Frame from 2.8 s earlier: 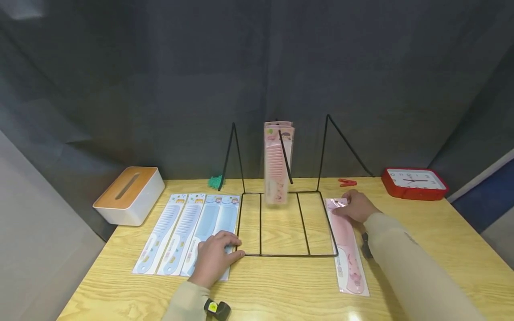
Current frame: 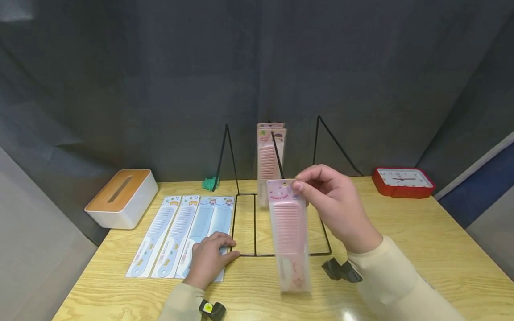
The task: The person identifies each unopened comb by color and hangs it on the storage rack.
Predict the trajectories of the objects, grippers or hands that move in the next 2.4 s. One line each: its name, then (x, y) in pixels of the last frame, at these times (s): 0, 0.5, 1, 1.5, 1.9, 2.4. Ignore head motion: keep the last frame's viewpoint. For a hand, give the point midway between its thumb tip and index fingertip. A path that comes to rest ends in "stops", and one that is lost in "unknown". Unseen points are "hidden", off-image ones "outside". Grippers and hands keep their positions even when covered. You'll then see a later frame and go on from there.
pink fine-tooth comb in packet: (289, 235) (280, 220) (274, 210) (275, 190) (269, 185) (268, 173)
right hand: (301, 184) (299, 180) (295, 171) (292, 159) (290, 149) (287, 140)

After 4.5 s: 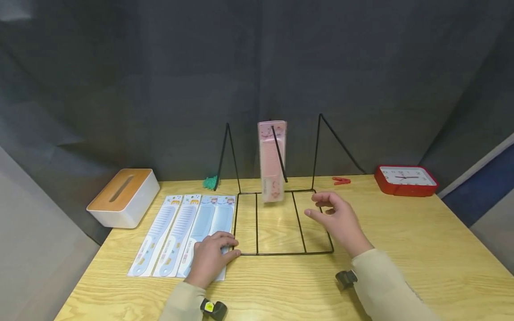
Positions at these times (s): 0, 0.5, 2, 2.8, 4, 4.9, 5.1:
light blue comb in packet: (222, 226) (222, 226) (222, 226) (222, 226) (222, 237) (227, 248) (228, 250)
left hand: (248, 245) (248, 245) (248, 243) (235, 221) (232, 204) stops
right hand: (314, 201) (324, 216) (328, 235) stops

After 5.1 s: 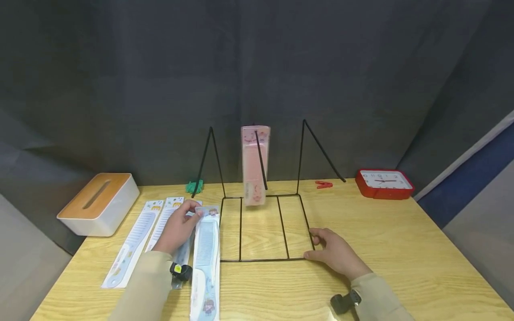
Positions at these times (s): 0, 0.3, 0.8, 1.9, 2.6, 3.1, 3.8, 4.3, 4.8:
light blue comb in packet: (206, 259) (206, 262) (204, 265) (200, 253) (201, 246) (201, 243) (208, 224) (206, 206) (210, 192)
left hand: (211, 210) (207, 209) (205, 209) (194, 207) (194, 198) (194, 197) (197, 189) (198, 174) (204, 157)

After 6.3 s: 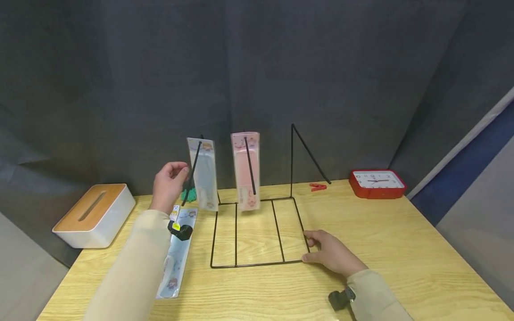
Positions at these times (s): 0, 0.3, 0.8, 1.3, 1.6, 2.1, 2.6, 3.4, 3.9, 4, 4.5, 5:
light blue comb in packet: (177, 251) (177, 251) (177, 251) (184, 246) (185, 246) (185, 246) (186, 245) (184, 251) (181, 257) stops
left hand: (197, 168) (193, 193) (195, 205) (201, 209) (204, 211) (204, 211) (206, 211) (199, 209) (197, 210) (196, 210) (198, 212) (193, 208)

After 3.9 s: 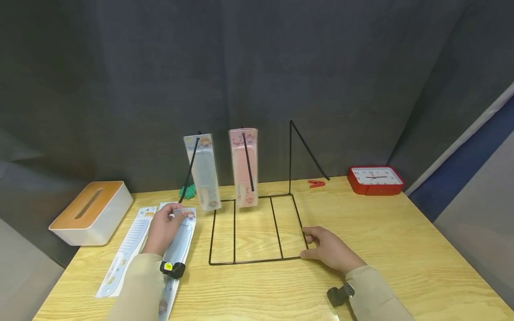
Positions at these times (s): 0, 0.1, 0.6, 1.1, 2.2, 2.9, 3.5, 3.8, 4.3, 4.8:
light blue comb in packet: (178, 255) (178, 256) (181, 258) (178, 258) (193, 239) (199, 225) (193, 228) (194, 228) (197, 228) (213, 222)
left hand: (195, 208) (194, 208) (196, 209) (191, 206) (182, 207) (191, 197) (190, 199) (191, 196) (186, 195) (189, 186)

